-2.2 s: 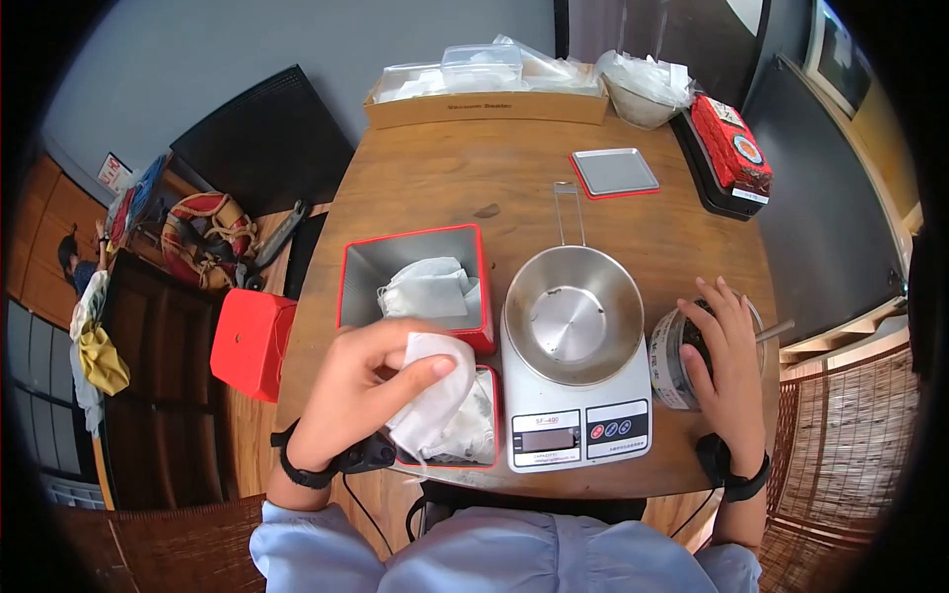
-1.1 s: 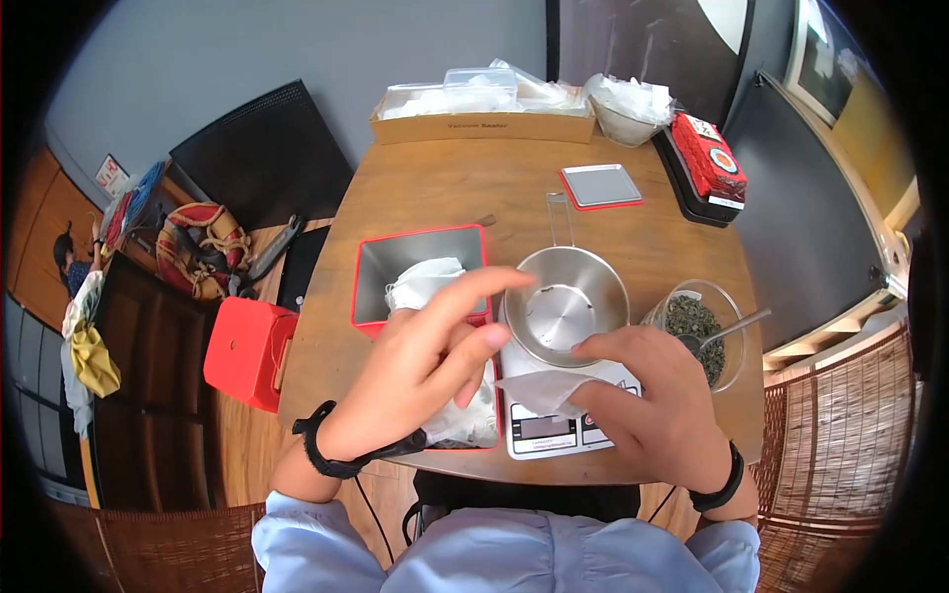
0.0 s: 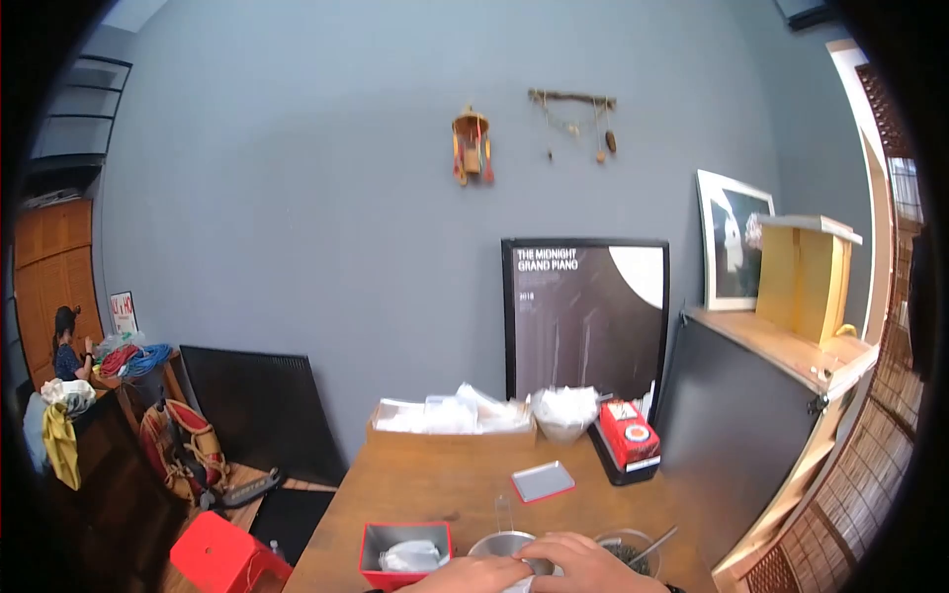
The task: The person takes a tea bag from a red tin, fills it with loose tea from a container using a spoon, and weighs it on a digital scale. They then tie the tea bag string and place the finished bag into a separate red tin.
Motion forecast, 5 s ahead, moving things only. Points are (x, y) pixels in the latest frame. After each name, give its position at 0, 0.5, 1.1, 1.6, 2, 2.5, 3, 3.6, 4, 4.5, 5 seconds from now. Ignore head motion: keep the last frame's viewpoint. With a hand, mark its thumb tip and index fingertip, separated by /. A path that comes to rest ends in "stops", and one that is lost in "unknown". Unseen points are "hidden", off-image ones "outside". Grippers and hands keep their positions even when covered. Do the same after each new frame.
white drawstring tea bag: (519, 586) (527, 582) (534, 579) (532, 582) (536, 587) (534, 587) (531, 586) (529, 580) (531, 575) (534, 566) (538, 564)
metal spoon: (649, 550) (649, 550) (649, 550) (626, 560) (638, 554) (638, 564) (645, 561) (602, 555) (581, 538) (587, 530) (639, 548)
left hand: outside/(530, 576) (559, 582)/(572, 558) (537, 577)/(549, 552) (535, 574)/(548, 552) (530, 578)/(545, 555) (527, 580)/(542, 556) (523, 579)/(537, 556) (534, 574)/(539, 547) (545, 571)/(546, 537) (550, 565)/(547, 529) (548, 567)/(545, 523)
right hand: outside/(527, 588) (574, 574)/(572, 563) (623, 535)/(622, 518) (642, 537)/(651, 514) (665, 534)/(675, 524) (649, 554)/(661, 550) (671, 544)/(677, 551) (636, 527)/(642, 540) (603, 525)/(613, 521) (614, 536)/(627, 511) (662, 533)/(674, 530)

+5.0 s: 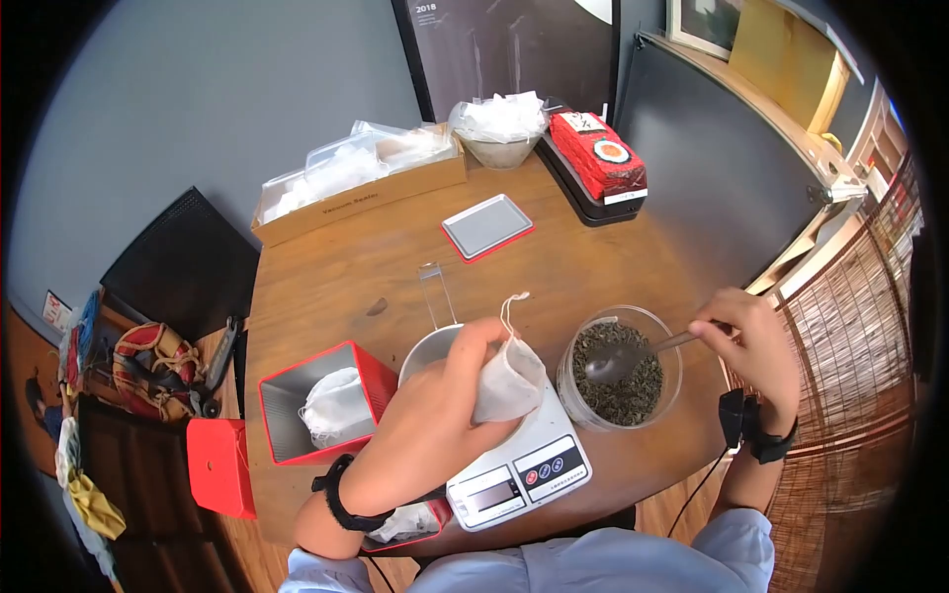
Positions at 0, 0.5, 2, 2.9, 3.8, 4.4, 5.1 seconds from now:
white drawstring tea bag: (507, 382) (526, 406) (523, 388) (483, 375) (337, 403) stops
metal spoon: (655, 347) (675, 345) stops
left hand: (526, 416)/(504, 329) (539, 445)/(537, 322) (463, 394)/(464, 387) (438, 425)/(448, 420) (367, 537)/(377, 515) (354, 519)/(370, 504) (356, 507)/(363, 486)
right hand: (695, 331)/(708, 326) (545, 425)/(553, 390) (556, 413)/(537, 365) (569, 389)/(565, 333) (566, 387)/(565, 334) unknown

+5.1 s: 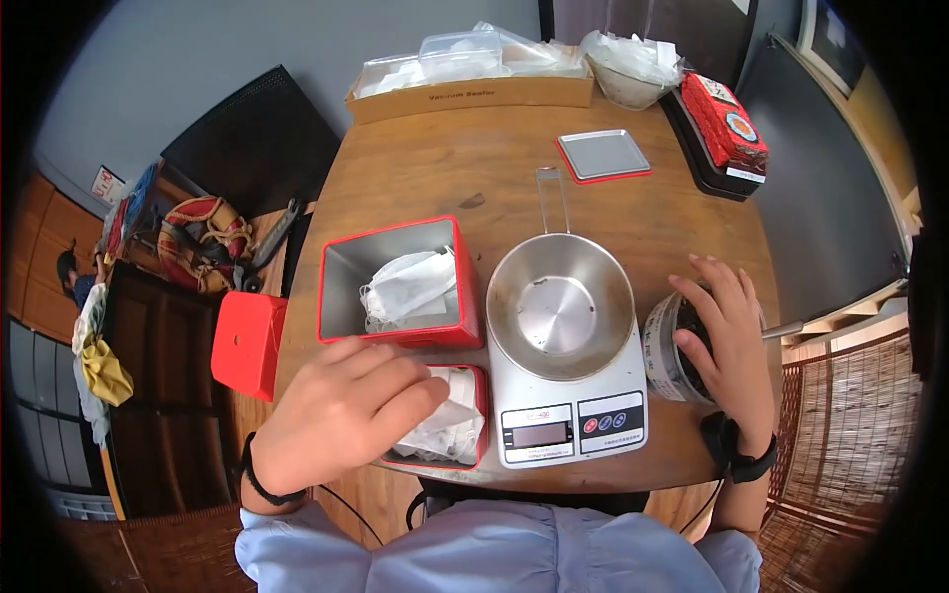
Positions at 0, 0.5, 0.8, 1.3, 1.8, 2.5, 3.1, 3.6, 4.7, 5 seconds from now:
white drawstring tea bag: (442, 408) (642, 338) (648, 328) (653, 316) (673, 345) (646, 358) (627, 350) (625, 349) (623, 342) (622, 341)
metal spoon: (770, 334) (770, 334) (770, 334) (770, 334) (770, 334) (770, 334) (734, 346) (759, 326) (757, 328) (742, 333)
left hand: (406, 412)/(427, 387) (621, 317)/(643, 302) (629, 324)/(646, 321) (620, 318)/(671, 304) (651, 372)/(683, 287) (615, 376)/(667, 330) (605, 366)/(647, 318) (609, 366)/(642, 321) unknown
right hand: (674, 335)/(680, 283) (676, 337)/(687, 278) (676, 338)/(687, 283) (697, 374)/(707, 308) (689, 388)/(683, 351) (687, 401)/(692, 367) (761, 336)/(763, 308) (797, 313)/(809, 315) (797, 323)/(802, 321) (786, 318)/(790, 317)

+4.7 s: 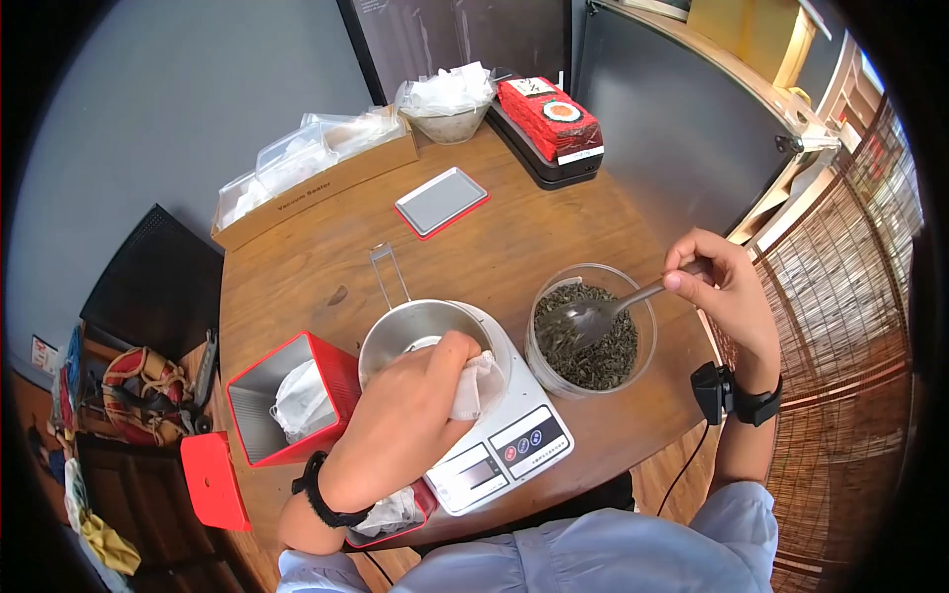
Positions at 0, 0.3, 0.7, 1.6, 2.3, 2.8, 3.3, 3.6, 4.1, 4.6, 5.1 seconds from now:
white drawstring tea bag: (471, 385) (471, 383) (465, 377) (454, 367) (460, 363) (483, 401) (537, 386) (531, 401) (515, 430) (452, 480) (390, 522)
metal spoon: (626, 301) (594, 323) (567, 316) (543, 342) (625, 313) (619, 327) stops
right hand: (661, 279)/(668, 274) (627, 292)/(636, 285) (596, 287)/(612, 271) (602, 365)/(633, 309) (659, 279)/(667, 247) (499, 447)/(474, 401) (519, 403)/(521, 387) (511, 417)/(516, 398) (523, 436)/(524, 418) (480, 519)/(469, 511) (421, 519)/(385, 512)

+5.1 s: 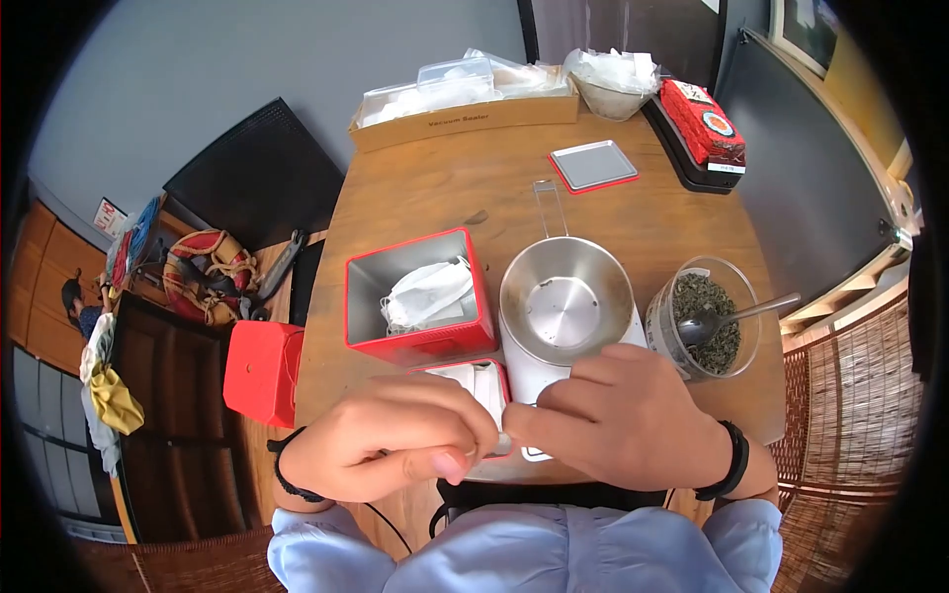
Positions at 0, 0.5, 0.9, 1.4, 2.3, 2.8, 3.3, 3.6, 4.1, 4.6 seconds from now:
white drawstring tea bag: (501, 436) (507, 420) (591, 293) (569, 297) (419, 297) stops
white drawstring tea bag: hidden hidden hidden hidden (456, 396) (457, 401) (488, 363) (559, 371) (670, 378) (676, 374)
left hand: (478, 468)/(444, 481) (424, 468)/(410, 455) (509, 376)/(516, 342) (515, 332)/(530, 320) (332, 304)/(370, 276) (434, 418)/(439, 408) (438, 389)/(451, 364) (613, 411)/(614, 359) (653, 449)/(665, 407) (659, 454)/(674, 418)
right hand: (549, 435)/(523, 416) (559, 417)/(548, 399) (643, 305)/(653, 248) (720, 303)/(724, 268) (757, 298)/(763, 280) (692, 324)/(689, 306) (699, 322)/(692, 312) (693, 374)/(688, 354) (688, 401)/(696, 372) (691, 414)/(697, 395)

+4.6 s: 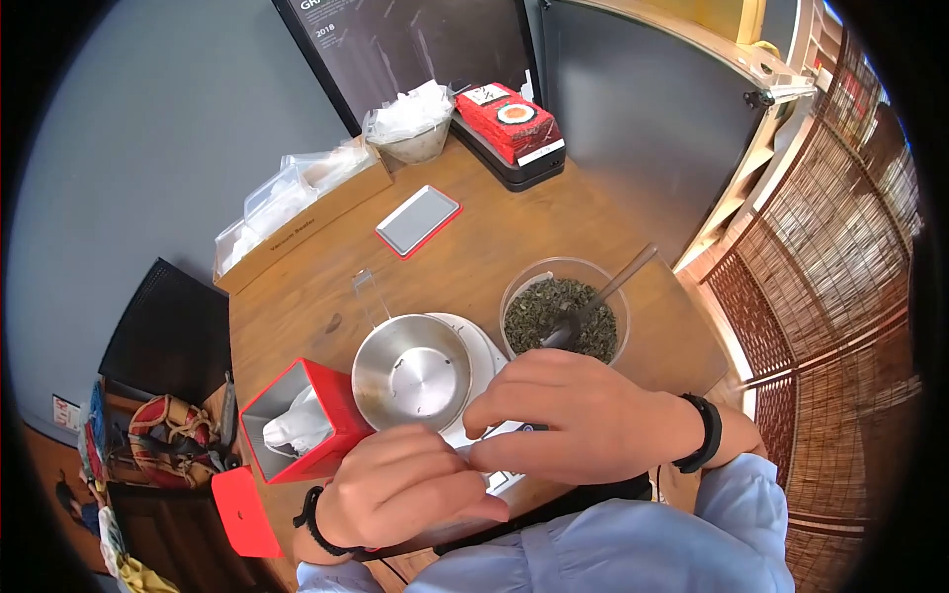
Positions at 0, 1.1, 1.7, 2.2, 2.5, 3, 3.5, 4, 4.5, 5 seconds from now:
white drawstring tea bag: (463, 442) (471, 438) (466, 410) (461, 409) (457, 406) (456, 399) (479, 351) (481, 335) (472, 328) (465, 328)
metal spoon: (599, 298) (599, 298) (588, 305) (592, 306) (598, 309) (607, 290) (620, 284) (581, 280) (522, 274) (487, 297)
left hand: (501, 504)/(480, 480) (474, 454)/(483, 401) (472, 419)/(460, 396) (467, 421)/(455, 394) (453, 426)/(448, 389) (477, 421)/(453, 381) (502, 374)/(469, 335) (508, 356)/(469, 325) (501, 349)/(464, 303) (495, 348)/(467, 290)
right hand: (504, 467)/(489, 455) (521, 438)/(500, 428) (611, 296)/(623, 269) (612, 306)/(619, 291) (612, 304)/(623, 292) (631, 275)/(641, 269) (643, 273)/(652, 270) (607, 260)/(618, 256) (546, 253)/(565, 225) (532, 305)/(561, 268)

